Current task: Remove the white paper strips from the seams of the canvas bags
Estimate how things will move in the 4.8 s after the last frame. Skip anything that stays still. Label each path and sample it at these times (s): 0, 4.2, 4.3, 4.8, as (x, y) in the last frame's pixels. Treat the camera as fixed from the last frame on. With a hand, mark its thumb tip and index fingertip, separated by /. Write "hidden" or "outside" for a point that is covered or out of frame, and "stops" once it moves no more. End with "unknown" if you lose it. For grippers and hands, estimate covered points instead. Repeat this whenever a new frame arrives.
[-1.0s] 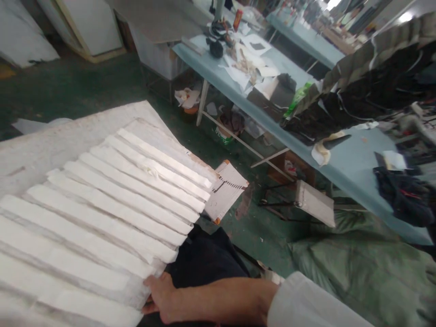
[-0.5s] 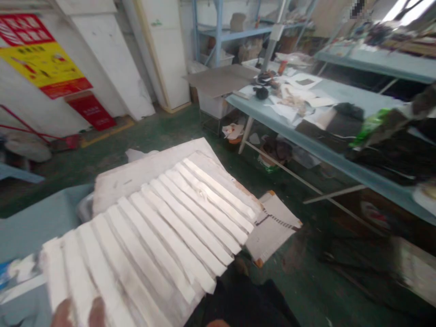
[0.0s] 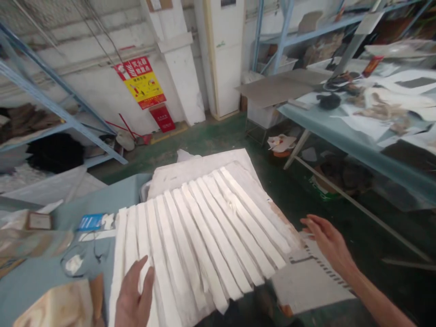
left hand: (150, 271)/(146, 259) (221, 314)/(227, 314) (221, 316)/(232, 314) (228, 319)/(237, 313)

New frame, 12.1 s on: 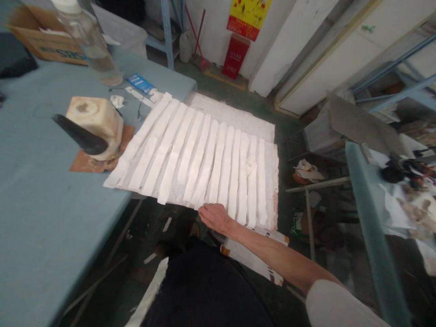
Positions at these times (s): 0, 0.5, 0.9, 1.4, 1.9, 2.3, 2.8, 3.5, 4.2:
right hand: (196, 220)/(199, 214) outside unknown

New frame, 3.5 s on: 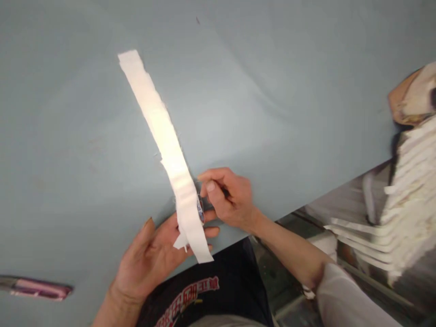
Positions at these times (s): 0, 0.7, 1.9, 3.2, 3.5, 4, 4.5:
bunch of white paper strips: (173, 159) (177, 209) (210, 294) outside outside outside hidden
left hand: (152, 215)/(199, 209) (192, 234)/(198, 227) (193, 320)/(188, 275) outside outside outside unknown
right hand: (208, 185)/(199, 182) (226, 253)/(226, 231) outside/(220, 297) (236, 318)/(212, 291) (195, 315)/(178, 308) unknown

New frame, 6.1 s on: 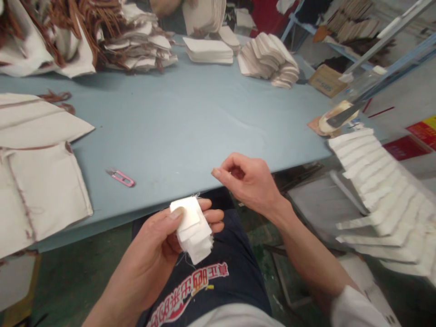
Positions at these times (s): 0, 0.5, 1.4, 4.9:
bunch of white paper strips: (192, 229) (210, 240) (191, 230) (162, 235)
left hand: (188, 213)/(207, 206) (196, 214)/(191, 251) (197, 226)/(208, 222) (146, 215)/(174, 214)
right hand: (207, 173)/(220, 185) (206, 222)/(207, 233) (195, 220)/(191, 221) (183, 127)/(184, 121)

